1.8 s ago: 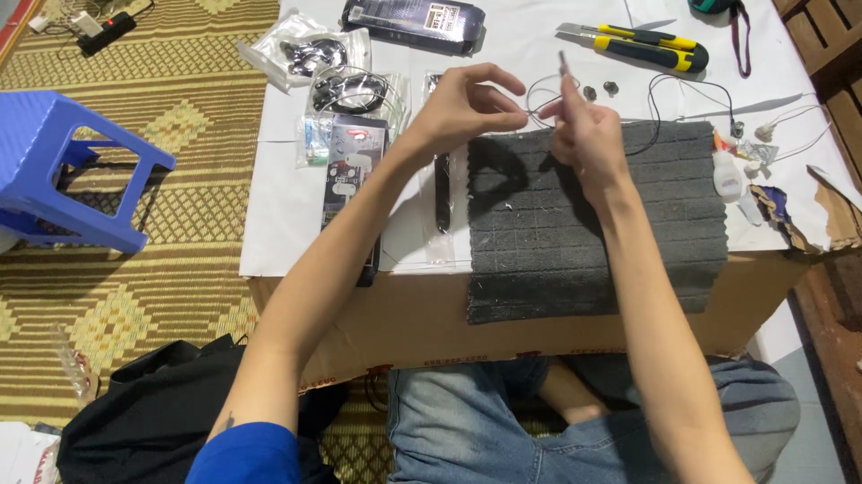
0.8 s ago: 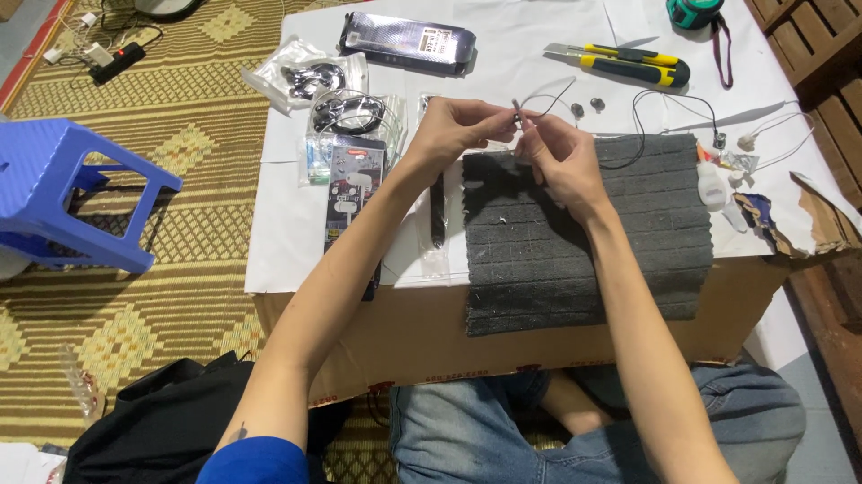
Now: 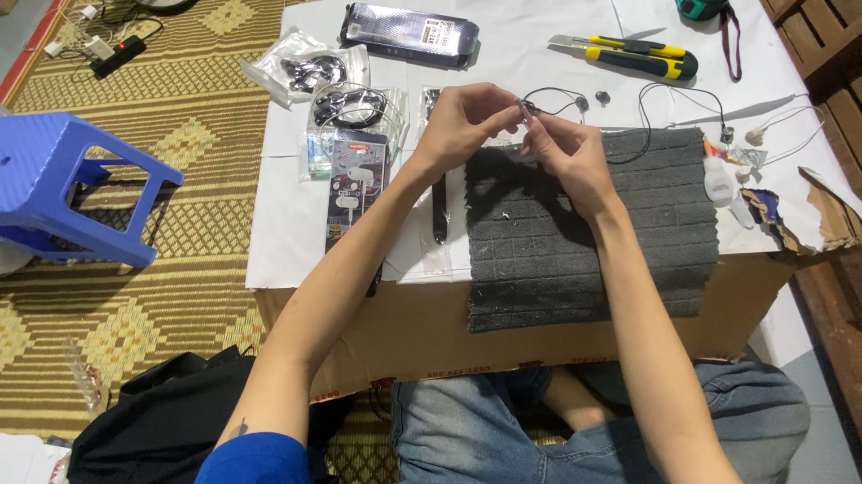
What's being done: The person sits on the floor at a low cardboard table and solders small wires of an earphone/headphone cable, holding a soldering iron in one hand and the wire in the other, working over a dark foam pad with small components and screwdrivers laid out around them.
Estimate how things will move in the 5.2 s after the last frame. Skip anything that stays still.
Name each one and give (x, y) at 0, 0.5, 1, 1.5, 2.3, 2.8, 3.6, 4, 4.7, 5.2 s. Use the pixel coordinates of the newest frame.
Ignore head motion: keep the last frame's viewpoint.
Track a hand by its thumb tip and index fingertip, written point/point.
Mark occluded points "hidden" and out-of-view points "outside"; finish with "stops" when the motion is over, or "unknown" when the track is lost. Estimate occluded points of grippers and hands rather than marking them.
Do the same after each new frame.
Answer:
black wired earphones: (543, 105) (542, 98) (542, 97) (540, 95) (537, 95) (534, 96) (533, 94) (530, 97) (522, 100) (521, 100)
right hand: (527, 128)/(515, 125) (538, 119)/(521, 125) (536, 121)/(522, 142) (537, 116)/(521, 135) (539, 117)/(522, 135) (534, 119)/(518, 136) (527, 121)/(517, 139) (522, 126)/(515, 141) (536, 118)/(522, 129) (533, 121)/(519, 136)

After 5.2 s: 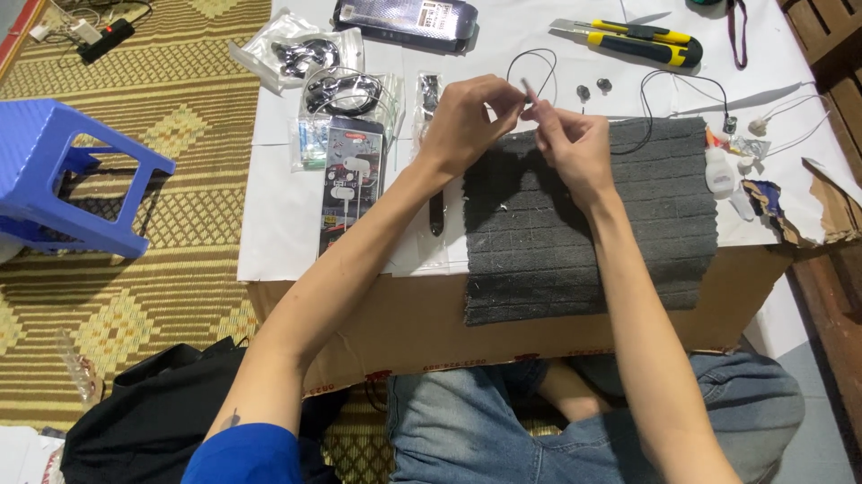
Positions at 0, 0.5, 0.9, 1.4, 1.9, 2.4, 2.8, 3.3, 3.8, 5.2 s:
small pink-handled tool: (533, 97) (539, 91) (543, 87) (531, 101) (528, 100) (555, 81) (550, 89) (580, 68) (575, 73) (569, 78)
black wired earphones: (524, 86) (527, 89) (528, 84) (527, 96) (524, 95) (540, 84) (557, 88) (558, 79) (548, 89) (548, 100)
left hand: (521, 108)/(526, 106) (520, 103)/(526, 100) (523, 100)/(521, 93) (527, 119)/(530, 104) (522, 113)/(523, 104) (477, 82)/(474, 85) (524, 108)/(506, 118) (522, 91)/(509, 65) (505, 110)/(494, 120) (518, 117)/(515, 117)
right hand: (537, 108)/(522, 124) (546, 102)/(526, 127) (549, 99)/(535, 86) (533, 113)/(526, 96) (530, 113)/(520, 90) (563, 93)/(547, 84) (556, 101)/(541, 93) (585, 86)/(571, 69) (584, 90)/(565, 76) (576, 91)/(556, 87)

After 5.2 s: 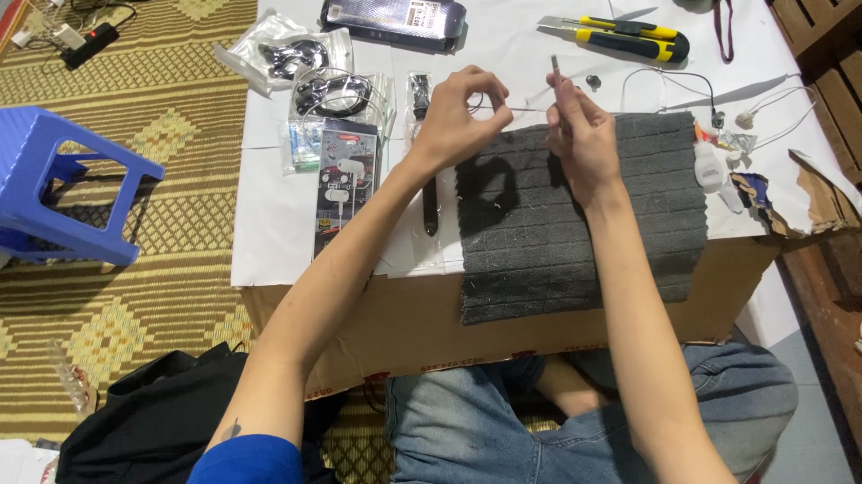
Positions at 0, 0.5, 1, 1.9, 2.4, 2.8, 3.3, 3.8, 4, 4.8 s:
small pink-handled tool: (556, 74) (549, 86) (524, 99) (562, 72) (556, 76) (531, 95) (532, 94) (537, 88) (556, 76) (536, 92)
black wired earphones: (536, 97) (544, 103) (532, 87) (527, 88) (523, 92) (522, 100) (513, 107) (518, 108) (520, 106) (523, 100)
left hand: (507, 114)/(503, 114) (535, 123)/(534, 115) (523, 108)/(523, 108) (492, 93)/(482, 83) (493, 99)/(484, 109) (522, 104)/(509, 107) (507, 89)/(492, 44) (508, 114)/(488, 124) (499, 117)/(481, 127) (525, 110)/(512, 106)
right hand: (563, 87)/(543, 84) (559, 96)/(538, 102) (527, 111)/(517, 95) (570, 88)/(558, 75) (564, 90)/(552, 82) (537, 104)/(526, 97) (539, 104)/(527, 97) (548, 95)/(535, 89) (565, 88)/(551, 80) (544, 102)/(531, 100)

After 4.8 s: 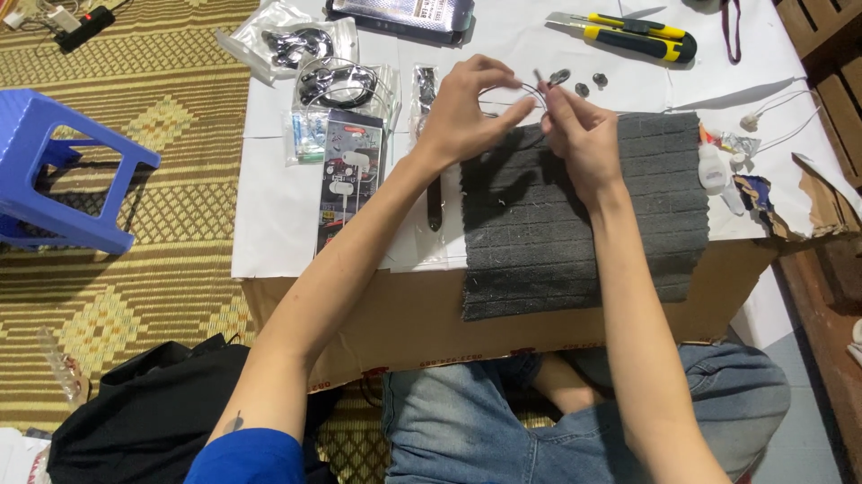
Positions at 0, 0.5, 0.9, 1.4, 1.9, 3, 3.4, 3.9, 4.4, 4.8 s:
small pink-handled tool: (543, 86) (538, 90) (547, 83) (545, 85) (532, 96) (540, 104) stops
left hand: (531, 104)/(518, 100) (522, 102)/(523, 102) (530, 120)/(525, 116) (535, 110)/(534, 120) (523, 96)/(521, 100) (519, 96)/(519, 109) (519, 92)/(520, 108) (526, 91)/(522, 111) stops
right hand: (551, 96)/(538, 95) (545, 98)/(538, 75) (553, 95)/(539, 82) (553, 96)/(538, 87) (538, 106)/(531, 86) (548, 101)/(540, 133) (547, 101)/(541, 134) stops

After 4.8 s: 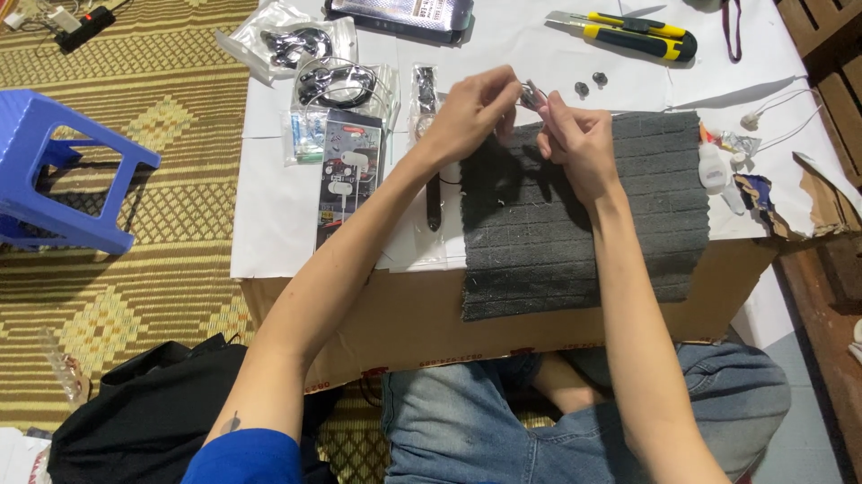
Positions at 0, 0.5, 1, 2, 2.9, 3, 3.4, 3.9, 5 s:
left hand: (521, 86)/(518, 109) (522, 87)/(520, 110) (522, 88)/(519, 110) (527, 93)/(522, 116) (513, 77)/(508, 92) (513, 77)/(508, 88) (517, 90)/(509, 100) (511, 95)/(504, 105) (514, 100)/(510, 121)
right hand: (548, 100)/(545, 137) (549, 101)/(545, 138) (551, 101)/(547, 138) (548, 102)/(541, 136) (541, 101)/(533, 94) (539, 103)/(534, 90) (548, 93)/(530, 103) stops

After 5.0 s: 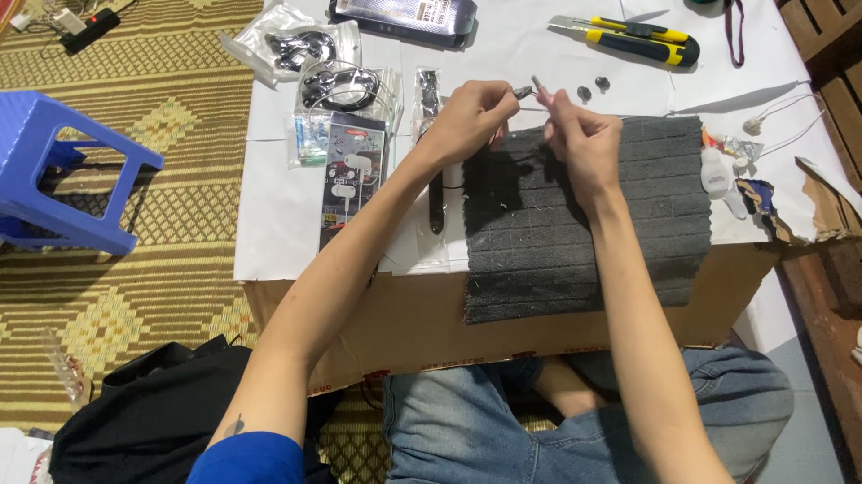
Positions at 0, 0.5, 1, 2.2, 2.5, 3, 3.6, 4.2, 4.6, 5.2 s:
small pink-handled tool: (543, 93) (531, 111) (532, 107) (540, 93) (535, 98) (528, 104) (527, 106) (534, 98) (533, 96) (540, 92)
left hand: (517, 104)/(512, 125) (524, 104)/(529, 123) (524, 100)/(530, 121) (517, 104)/(509, 132) (520, 97)/(514, 129) (521, 100)/(514, 126) (522, 99)/(531, 121) (523, 102)/(521, 123) (522, 105)/(524, 120) (521, 100)/(517, 112)
right hand: (556, 96)/(535, 105) (548, 102)/(526, 120) (546, 108)/(531, 122) (549, 104)/(538, 115) (546, 104)/(535, 115) (545, 100)/(535, 111) (540, 109)/(529, 115) (551, 101)/(535, 114) (547, 102)/(534, 115) (554, 99)/(537, 112)

